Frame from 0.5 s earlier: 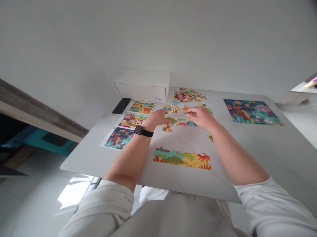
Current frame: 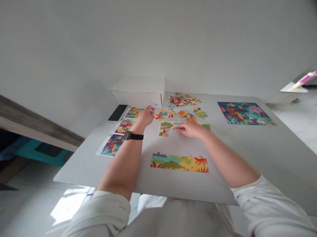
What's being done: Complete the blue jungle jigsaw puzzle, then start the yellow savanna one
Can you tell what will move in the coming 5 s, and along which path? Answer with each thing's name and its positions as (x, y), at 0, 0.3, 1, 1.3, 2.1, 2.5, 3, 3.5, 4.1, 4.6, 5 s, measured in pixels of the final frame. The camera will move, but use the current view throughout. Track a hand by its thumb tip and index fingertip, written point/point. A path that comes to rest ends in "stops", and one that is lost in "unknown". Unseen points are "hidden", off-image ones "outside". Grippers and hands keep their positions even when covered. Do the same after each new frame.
orange and yellow puzzle piece: hidden hidden hidden (182, 113) (231, 145) (224, 150) (217, 163) stops
left hand: (153, 113)/(154, 112) (148, 101)/(144, 111) (148, 97)/(147, 108) (150, 96)/(149, 107) (184, 119)/(179, 112) (197, 151)/(198, 148) (200, 166)/(205, 160) (197, 169)/(205, 163) (199, 169)/(207, 165) stops
right hand: (179, 132)/(175, 129) (182, 131)/(179, 128) (178, 116)/(182, 109) (178, 111)/(179, 107) (231, 144)/(231, 138) (225, 151)/(225, 145) (218, 163)/(216, 157) (215, 162)/(215, 158) stops

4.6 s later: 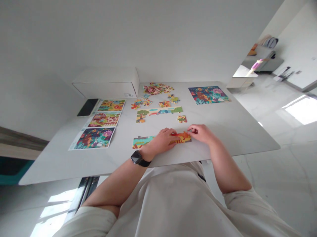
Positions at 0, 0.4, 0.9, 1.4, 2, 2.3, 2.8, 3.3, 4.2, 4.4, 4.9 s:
left hand: (174, 143)/(181, 139) (175, 144)/(180, 140) (154, 105)/(152, 111) (139, 95)/(134, 94) (137, 94)/(133, 93) (137, 93)/(132, 93) (138, 97)/(137, 96) (134, 108)/(134, 101) (137, 106)/(135, 100) (138, 106)/(136, 99) (140, 105)/(138, 97)
right hand: (188, 134)/(188, 133) (188, 135)/(186, 133) (184, 117)/(183, 115) (176, 104)/(176, 101) (170, 104)/(168, 99) (172, 95)/(171, 95) (181, 98)/(179, 96) (174, 106)/(173, 102) (175, 105)/(173, 101) (171, 103)/(169, 100) (166, 103)/(165, 101)

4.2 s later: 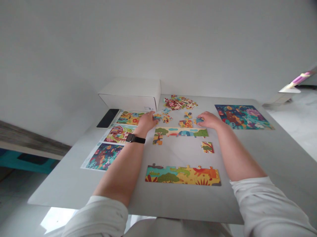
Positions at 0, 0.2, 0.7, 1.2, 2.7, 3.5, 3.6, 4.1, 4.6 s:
gray, teal and yellow puzzle piece: (158, 118) (159, 117) (161, 116) (162, 110) (173, 142) (159, 153) (158, 154) (156, 158) (156, 159)
left hand: (156, 121)/(155, 113) (157, 121)/(156, 112) (160, 120)/(158, 110) (161, 111)/(158, 110) (172, 144)/(166, 142) (156, 155)/(157, 148) (155, 158)/(156, 151) (152, 161)/(151, 156) (150, 161)/(153, 154)
right hand: (198, 124)/(196, 119) (194, 122)/(192, 117) (189, 121)/(187, 119) (195, 117)/(192, 114) (180, 149)/(176, 141) (165, 160)/(161, 156) (164, 162)/(160, 158) (162, 163)/(158, 159) (162, 164)/(158, 161)

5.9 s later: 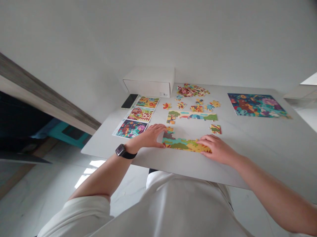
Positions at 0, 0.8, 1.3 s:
left hand: (165, 148)/(168, 134) (166, 142)/(170, 128) (170, 136)/(172, 124)

